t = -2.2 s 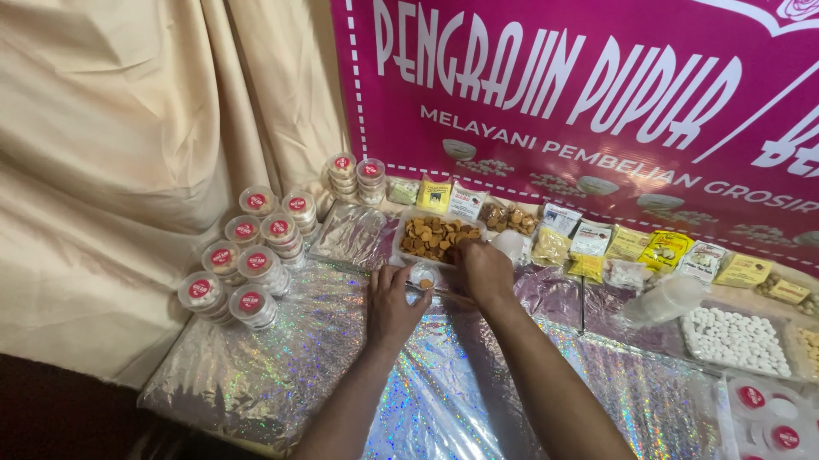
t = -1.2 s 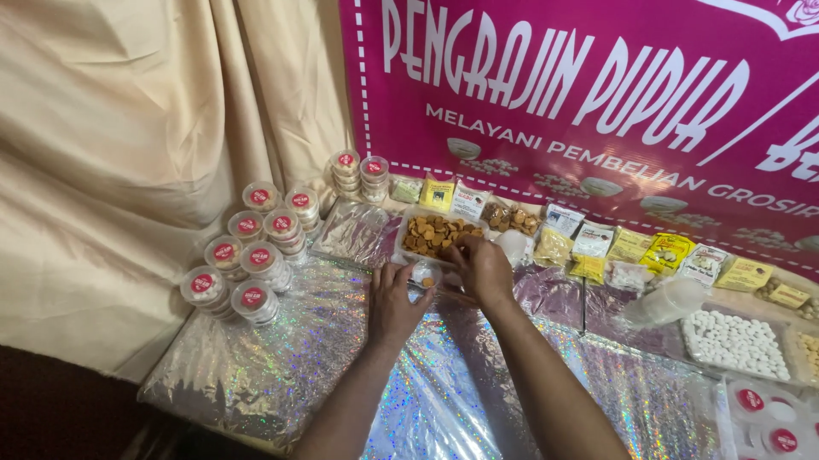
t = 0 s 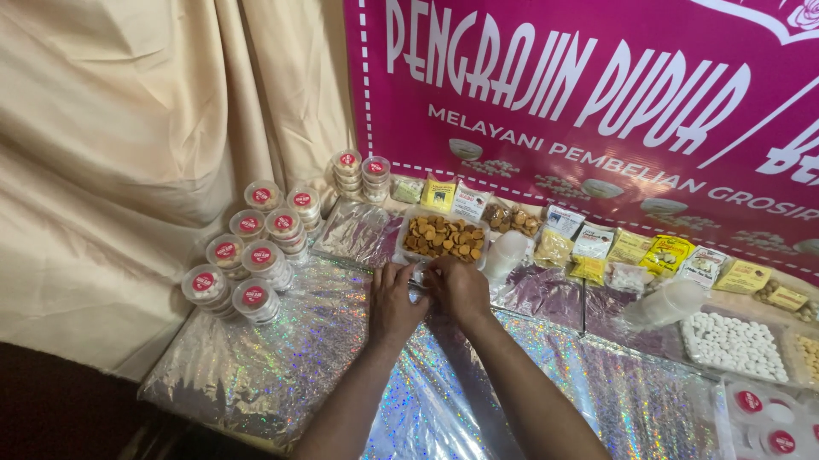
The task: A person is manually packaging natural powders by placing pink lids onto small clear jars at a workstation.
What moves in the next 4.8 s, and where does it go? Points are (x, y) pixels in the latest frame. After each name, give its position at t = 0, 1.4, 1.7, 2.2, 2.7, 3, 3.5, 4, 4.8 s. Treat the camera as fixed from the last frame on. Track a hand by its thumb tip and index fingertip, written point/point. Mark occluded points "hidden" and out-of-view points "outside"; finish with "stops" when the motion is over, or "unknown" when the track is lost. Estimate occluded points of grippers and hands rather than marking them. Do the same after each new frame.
right hand: (427, 273)/(429, 270) (467, 286)/(470, 287) (468, 288)/(471, 290) (466, 286)/(469, 289) (464, 279)/(467, 280) (461, 261)/(461, 257) (469, 261)/(466, 259) (456, 258)/(457, 255) (423, 275)/(425, 274)

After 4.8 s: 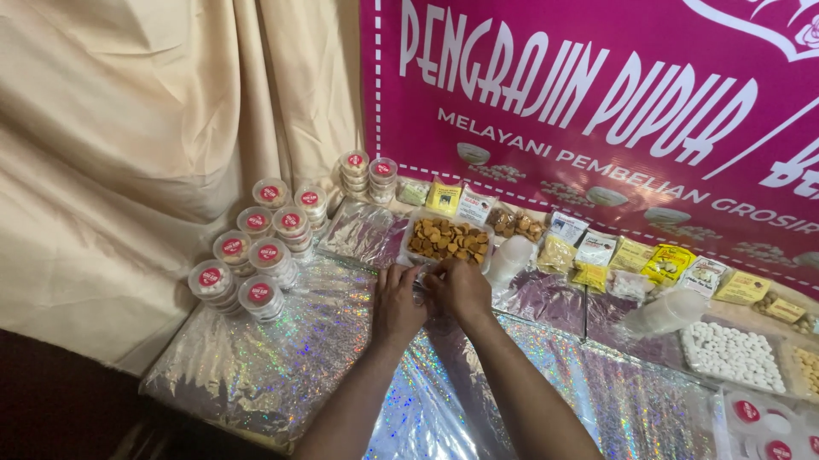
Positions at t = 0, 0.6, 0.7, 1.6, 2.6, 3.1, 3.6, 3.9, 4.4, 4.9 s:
right hand: (429, 277)/(431, 276) (427, 276)/(430, 278) (427, 275)/(430, 277) (467, 285)/(467, 282) (466, 293)/(465, 287) (469, 277)/(468, 272) (485, 261)/(481, 264) (486, 263)/(481, 268) (486, 265)/(481, 266) (446, 264)/(454, 267)

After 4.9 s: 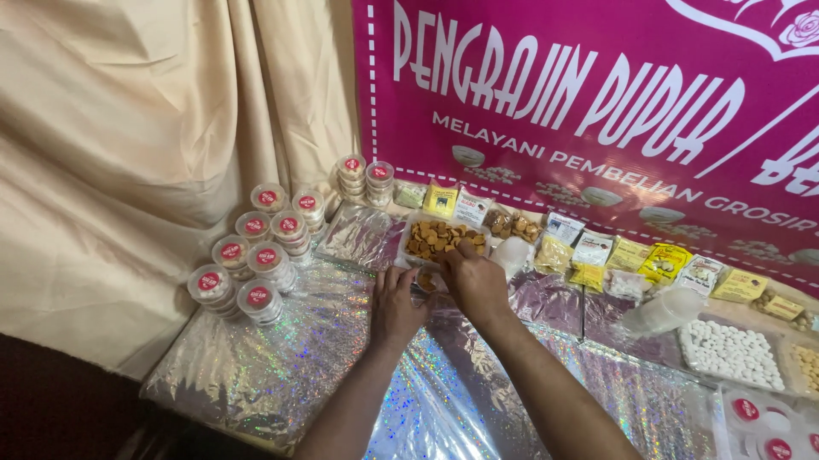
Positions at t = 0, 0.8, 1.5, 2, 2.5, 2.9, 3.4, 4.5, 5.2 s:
right hand: (443, 266)/(451, 269) (439, 282)/(439, 281) (452, 277)/(451, 275) (458, 290)/(459, 288) (461, 292)/(461, 291) (456, 278)/(459, 281) (465, 251)/(467, 250) (435, 274)/(434, 266) (440, 283)/(434, 282)

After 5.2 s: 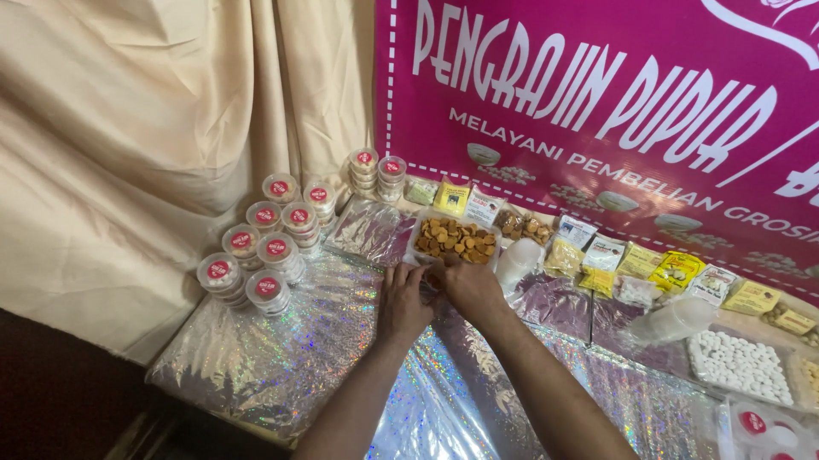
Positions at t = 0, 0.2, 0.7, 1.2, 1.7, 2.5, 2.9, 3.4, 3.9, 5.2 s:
small clear plastic jar: (430, 281) (431, 281) (438, 280) (437, 281) (442, 282) (580, 319) (582, 324) stops
left hand: (446, 297)/(426, 269) (446, 297)/(427, 270) (443, 295)/(426, 272) (442, 296)/(426, 270) (444, 299)/(428, 274) (578, 336)/(566, 310) (578, 340)/(568, 314) (570, 341)/(567, 314) (564, 340)/(566, 312) (648, 390)/(680, 379)
right hand: (449, 281)/(443, 281) (443, 284)/(437, 276) (454, 291)/(451, 279) (450, 293)/(453, 277) (445, 295)/(447, 274) (585, 335)/(596, 316) (587, 341)/(597, 324) (581, 344)/(592, 328) (592, 349)/(594, 331) outside

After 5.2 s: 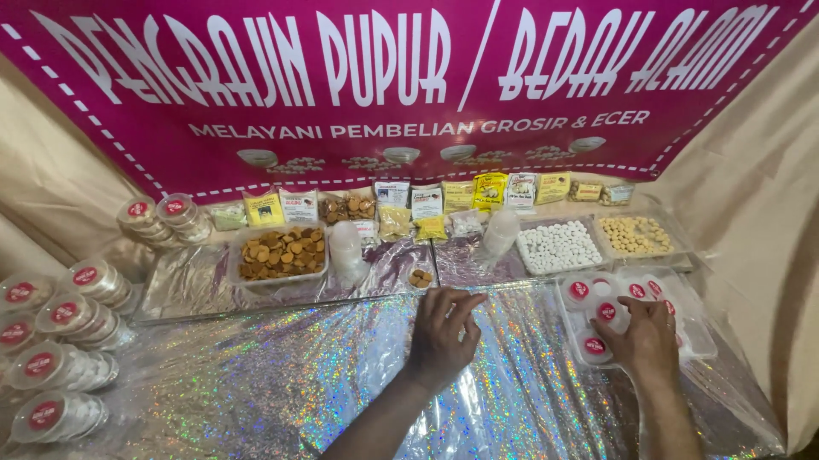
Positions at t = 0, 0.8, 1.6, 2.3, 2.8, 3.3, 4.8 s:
clear lid with pink label: (607, 312) (613, 309) (611, 312) (609, 316) (597, 307) (543, 285) (425, 268)
left hand: (468, 316)/(483, 296) (517, 350)/(533, 338) (575, 338)/(588, 306) (584, 333)/(595, 303) (581, 307)/(586, 288) (529, 294)/(532, 269) (408, 276)/(408, 260)
right hand: (596, 323)/(621, 301) (598, 318)/(627, 299) (598, 326)/(625, 303) (598, 333)/(620, 306) (587, 325)/(604, 289) (546, 309)/(558, 275) (436, 268)/(440, 261)

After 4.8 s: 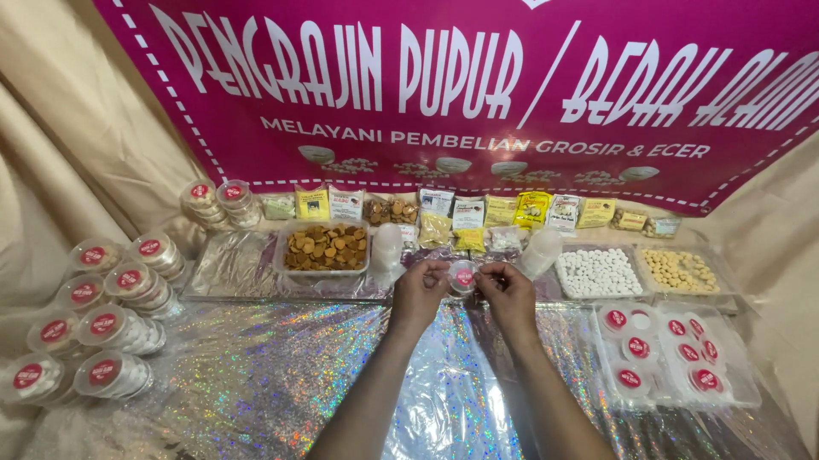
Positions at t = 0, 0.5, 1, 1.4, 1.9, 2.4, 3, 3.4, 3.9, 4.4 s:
small clear plastic jar: (462, 286) (458, 288) (456, 291) (450, 302) (439, 302) (441, 311) (445, 317) (448, 317) (449, 318) (444, 310)
clear lid with pink label: (463, 276) (459, 281) (457, 285) (451, 297) (440, 297) (441, 306) (446, 312) (449, 312) (449, 314) (446, 307)
left hand: (445, 282)/(446, 267) (446, 281)/(446, 274) (449, 287)/(447, 279) (444, 295)/(443, 300) (432, 296)/(435, 314) (435, 300)/(439, 320) (442, 307)/(441, 326) (441, 294)/(443, 320) (443, 297)/(444, 324) (440, 315)/(439, 288)
right hand: (473, 277)/(478, 271) (470, 281)/(472, 278) (466, 283)/(467, 284) (462, 290)/(462, 293) (437, 303)/(428, 304) (455, 305)/(445, 323) (451, 295)/(440, 316) (456, 292)/(446, 313) (455, 292)/(446, 314) (470, 294)/(450, 316)

